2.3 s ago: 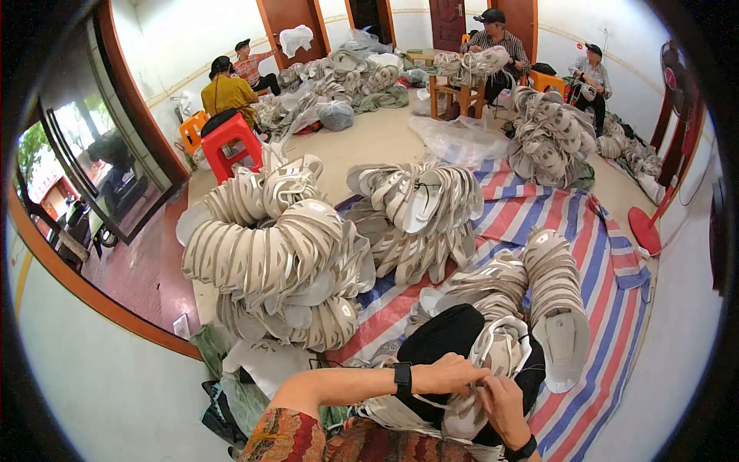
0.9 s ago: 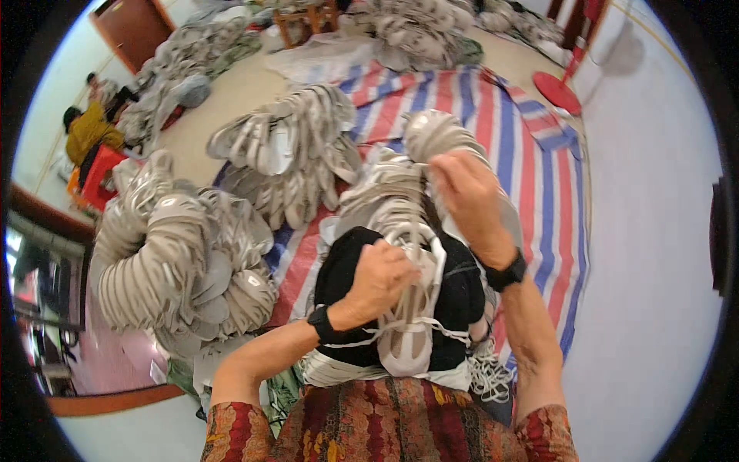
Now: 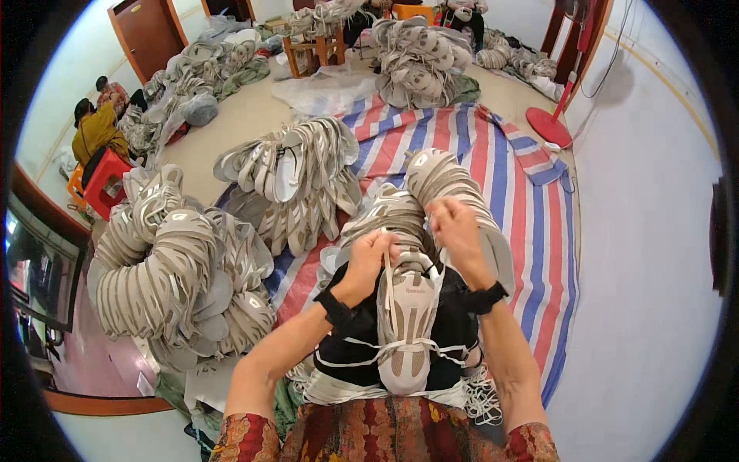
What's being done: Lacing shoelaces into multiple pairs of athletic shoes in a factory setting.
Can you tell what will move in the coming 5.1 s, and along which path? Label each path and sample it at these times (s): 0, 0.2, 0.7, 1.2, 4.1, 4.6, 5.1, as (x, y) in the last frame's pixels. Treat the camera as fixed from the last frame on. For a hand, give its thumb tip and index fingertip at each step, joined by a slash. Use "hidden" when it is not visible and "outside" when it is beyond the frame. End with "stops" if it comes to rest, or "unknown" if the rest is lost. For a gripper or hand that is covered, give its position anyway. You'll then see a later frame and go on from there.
flat off-white shoelace: (402, 335) (401, 332) (403, 305) (396, 293) hidden (485, 327) (402, 328)
left hand: (388, 233)/(396, 240) (382, 207)/(392, 212) (397, 198)/(409, 197) (392, 200)/(403, 203) (417, 398)/(426, 389) (445, 330)/(447, 327) (209, 254)/(220, 278)
right hand: (439, 203)/(430, 206) (422, 206)/(414, 205) (415, 203)/(408, 203) (399, 256)/(389, 266) unknown

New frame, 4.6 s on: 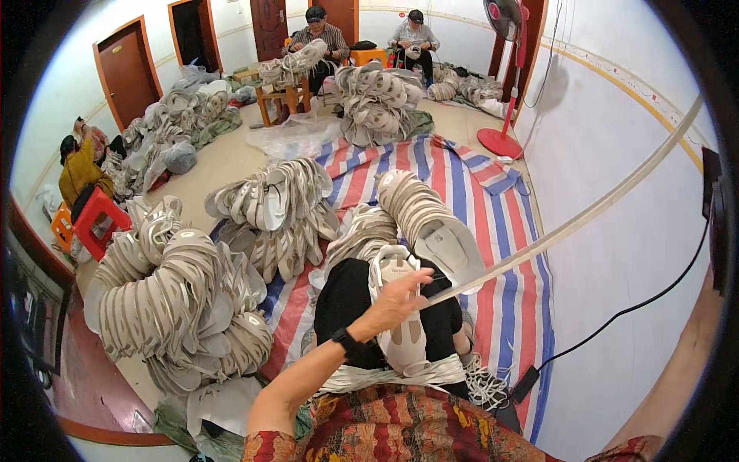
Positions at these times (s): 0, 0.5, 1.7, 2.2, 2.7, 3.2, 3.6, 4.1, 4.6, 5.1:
flat off-white shoelace: (462, 289) (393, 306) (396, 315) (398, 316) (397, 317) (397, 317) (399, 320) (395, 322) (394, 319) (415, 322)
left hand: (429, 297)/(430, 296) (214, 268)/(225, 288) (411, 366)/(412, 354) (410, 365)/(410, 355) (411, 364)/(410, 355) (410, 362)/(408, 354) (377, 315)/(371, 317) (369, 315)/(359, 329) (376, 321)/(368, 309) (408, 317)/(399, 336)

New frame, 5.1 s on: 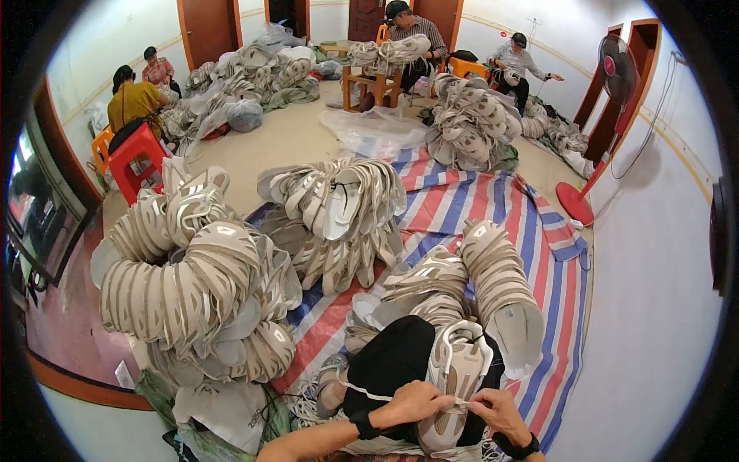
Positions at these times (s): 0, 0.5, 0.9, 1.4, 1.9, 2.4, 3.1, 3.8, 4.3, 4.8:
beige and white sneaker upper: (455, 386) (453, 387) (446, 381) (444, 365) (438, 355) (449, 353) (459, 353) (457, 354) (449, 373) (449, 373)
flat off-white shoelace: (457, 402) (451, 410) (439, 407) hidden hidden hidden hidden hidden (526, 391) (519, 403)
left hand: (453, 397)/(435, 408) (440, 407)/(431, 410) (423, 405)/(418, 411) (426, 408)/(421, 414) (416, 421)/(412, 421) (426, 418)/(422, 422) (394, 408)/(393, 415) (357, 406)/(354, 415) (270, 413)/(268, 423) (229, 420)/(227, 427)
right hand: (469, 405)/(472, 404) (465, 415)/(466, 416) (460, 410)/(458, 412) (458, 413)/(455, 413) (463, 410)/(460, 414) (473, 410)/(470, 417) (476, 405)/(476, 411) (475, 405)/(475, 409) (549, 387)/(541, 388) (603, 397)/(602, 398)

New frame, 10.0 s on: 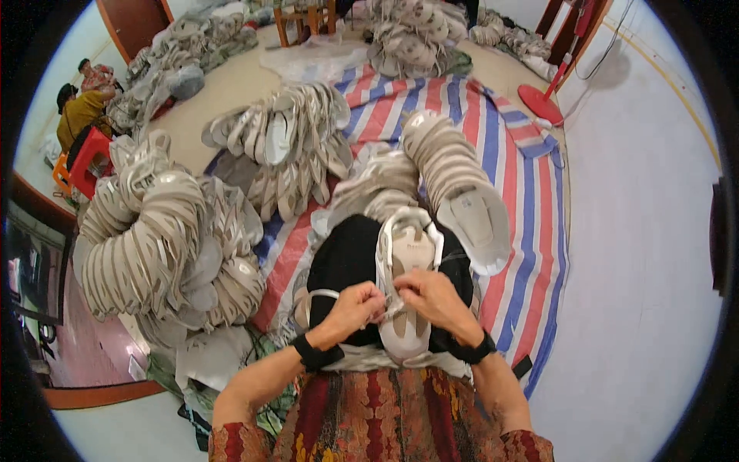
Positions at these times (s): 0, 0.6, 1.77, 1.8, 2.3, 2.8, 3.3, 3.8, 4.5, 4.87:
flat off-white shoelace: (390, 307) (387, 308) (384, 317) (384, 318) (384, 318) (425, 292) (422, 305) stops
left hand: (382, 301)/(381, 307) (382, 298)/(382, 304) (387, 305)/(389, 284) (388, 305)/(389, 284) (397, 305)/(393, 286) (423, 289)/(425, 281) (424, 282)/(422, 276) (430, 292)/(431, 282) (426, 295)/(425, 288) (418, 292)/(418, 284)
right hand: (405, 293)/(399, 286) (398, 302)/(392, 293) (398, 301)/(398, 294) (398, 301)/(398, 294) (408, 302)/(405, 295) (481, 227)/(479, 227) (441, 296)/(430, 266) (439, 297)/(435, 271) (435, 300)/(433, 274) (433, 298)/(432, 280)

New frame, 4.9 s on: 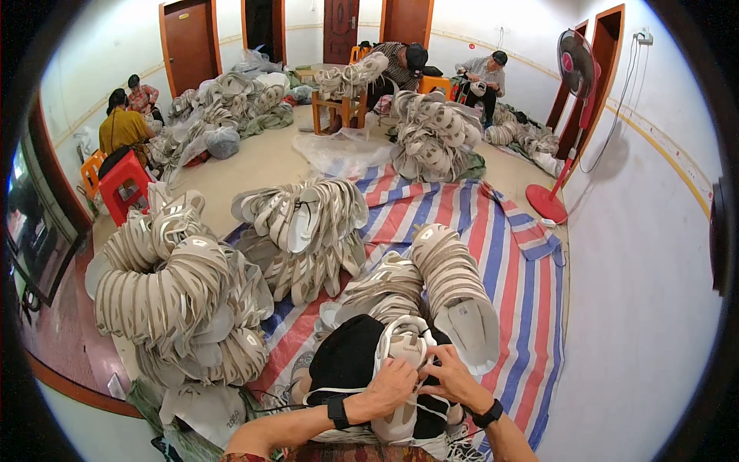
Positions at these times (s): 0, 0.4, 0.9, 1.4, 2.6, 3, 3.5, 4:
flat off-white shoelace: (410, 398) (404, 394) (396, 397) (404, 386) (400, 392) stops
left hand: (410, 385)/(412, 378) (404, 377)/(404, 374) (397, 377)/(403, 371) (395, 348)/(394, 326) (392, 346)/(406, 328) (402, 322)/(385, 278) (398, 317)/(403, 306) (391, 311)/(395, 297)
right hand: (424, 391)/(424, 376) (413, 388)/(415, 379) (416, 400)/(414, 399) (430, 326)/(426, 324) (413, 360)/(402, 373) (416, 333)/(405, 334) (419, 327)/(409, 327) (408, 332)/(398, 338)

